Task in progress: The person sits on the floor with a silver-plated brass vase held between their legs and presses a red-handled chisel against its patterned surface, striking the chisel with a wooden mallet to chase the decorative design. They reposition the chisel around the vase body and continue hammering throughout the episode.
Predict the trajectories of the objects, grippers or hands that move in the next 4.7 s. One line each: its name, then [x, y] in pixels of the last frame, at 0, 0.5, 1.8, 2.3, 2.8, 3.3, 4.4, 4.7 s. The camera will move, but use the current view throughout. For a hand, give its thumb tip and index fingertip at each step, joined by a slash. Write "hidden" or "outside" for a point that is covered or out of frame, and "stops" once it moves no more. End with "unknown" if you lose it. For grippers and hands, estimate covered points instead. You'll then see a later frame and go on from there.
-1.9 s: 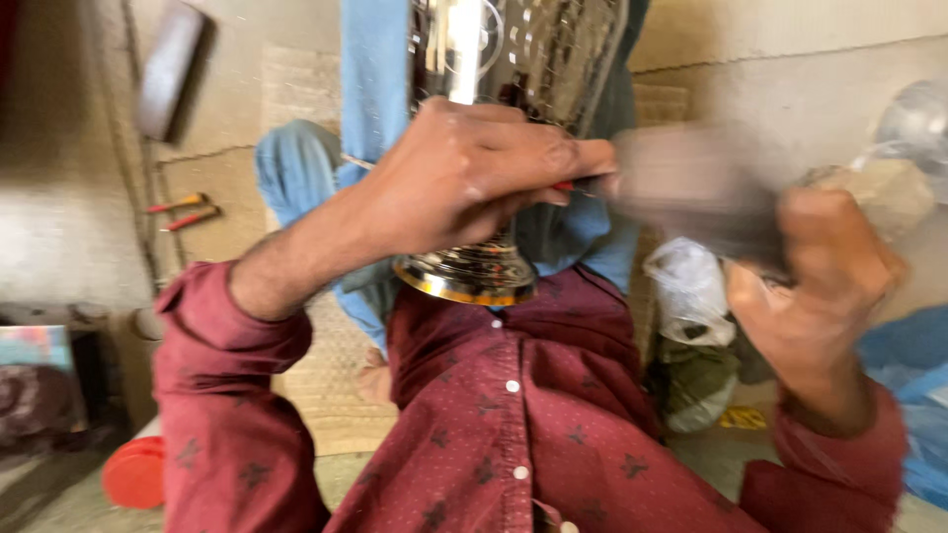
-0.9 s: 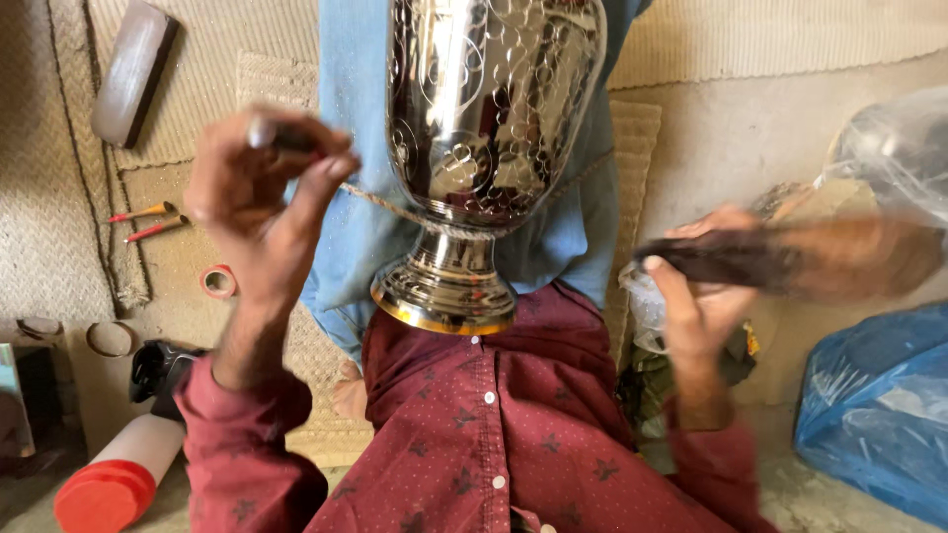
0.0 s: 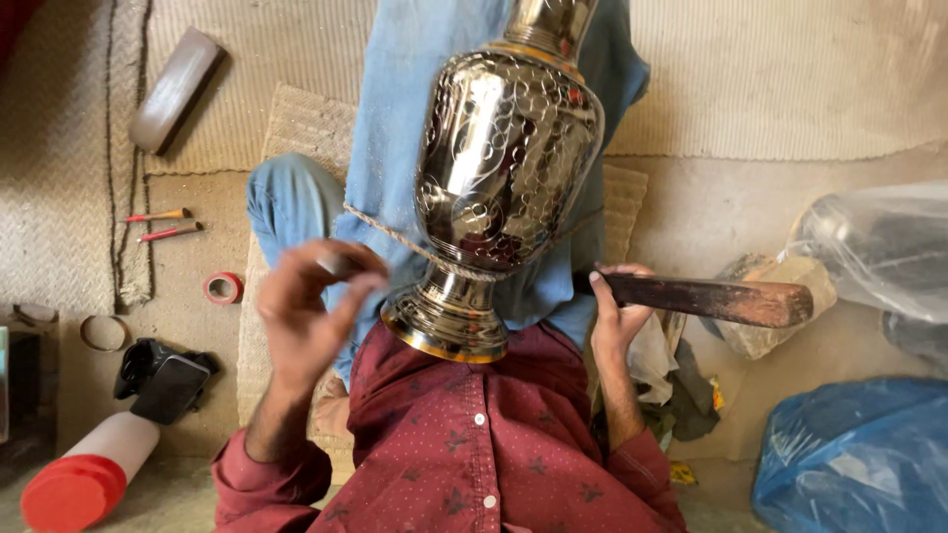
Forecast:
red-handled chisel: [347, 268] [659, 428] hidden [201, 270] [258, 196] [264, 214] [596, 147] [600, 177]
dark wooden mallet: [696, 298] [633, 266] [589, 263] [600, 252] [699, 144] [687, 230] [844, 320] [864, 341]
left hand: [381, 277]/[356, 260] [667, 509]/[707, 493] [313, 357]/[296, 348] [222, 256]/[191, 233] [281, 197]/[254, 153] [281, 220]/[261, 191] [579, 189]/[631, 105] [579, 211]/[657, 144]
right hand: [596, 274]/[624, 270] [592, 291]/[616, 271] [563, 288]/[580, 272] [564, 260]/[578, 254] [634, 161]/[662, 153] [615, 251]/[658, 245] [687, 348]/[785, 297] [723, 346]/[871, 316]

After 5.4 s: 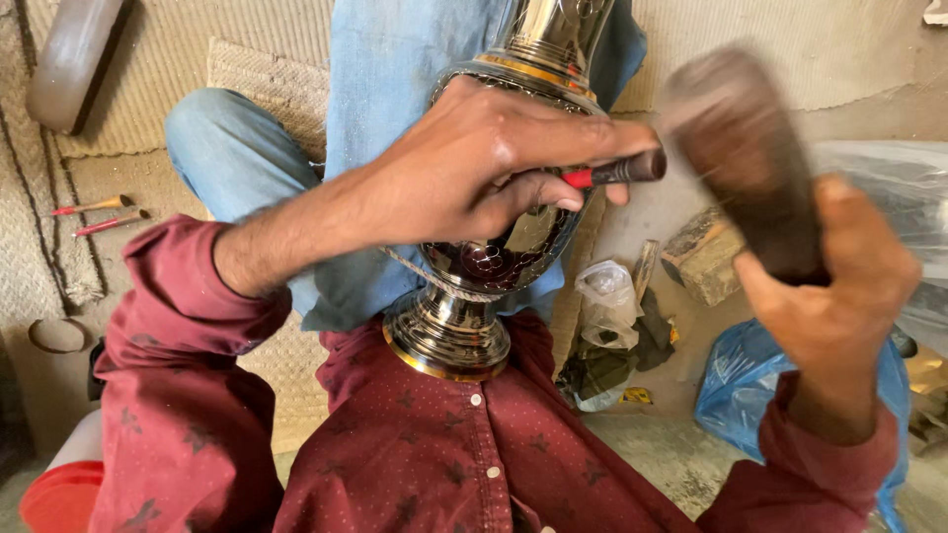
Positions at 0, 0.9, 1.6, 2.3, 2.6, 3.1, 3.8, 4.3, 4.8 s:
red-handled chisel: [604, 173] [518, 137] [590, 164] [598, 275] [585, 293] [599, 214] [538, 169] [507, 161] [484, 154]
dark wooden mallet: [752, 170] [693, 79] [882, 265] [685, 326] [733, 422] [795, 241] [652, 126] [625, 95] [643, 80]
left hand: [581, 201]/[640, 130] [534, 165]/[512, 93] [581, 200]/[619, 116] [563, 283]/[666, 303] [546, 284]/[640, 330] [569, 225]/[646, 187] [535, 191]/[552, 117] [520, 179]/[509, 128] [516, 180]/[481, 109]
right hand: [748, 243]/[833, 184] [811, 167]/[752, 46] [781, 240]/[864, 198] [664, 303]/[691, 309] [666, 310]/[696, 325] [704, 280]/[809, 234] [745, 204]/[803, 81] [772, 161]/[699, 13] [788, 166]/[717, 33]

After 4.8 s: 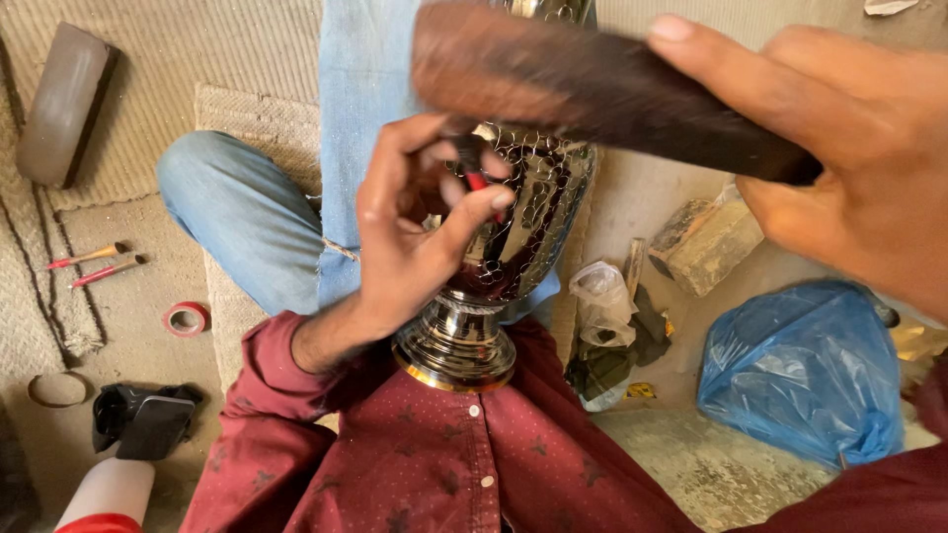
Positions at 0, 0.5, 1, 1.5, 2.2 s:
red-handled chisel: [472, 172] [584, 223] [582, 281] [582, 284] [590, 210]
dark wooden mallet: [615, 92] [863, 286] [682, 327] [790, 371] [749, 306]
left hand: [505, 194]/[466, 130] [563, 245]/[622, 199] [551, 295]/[633, 291] [542, 296]/[637, 300] [562, 240]/[632, 196]
right hand: [757, 159]/[678, 47] [755, 283]/[846, 252] [670, 304]/[713, 298] [686, 322]/[761, 329] [672, 302]/[770, 291]

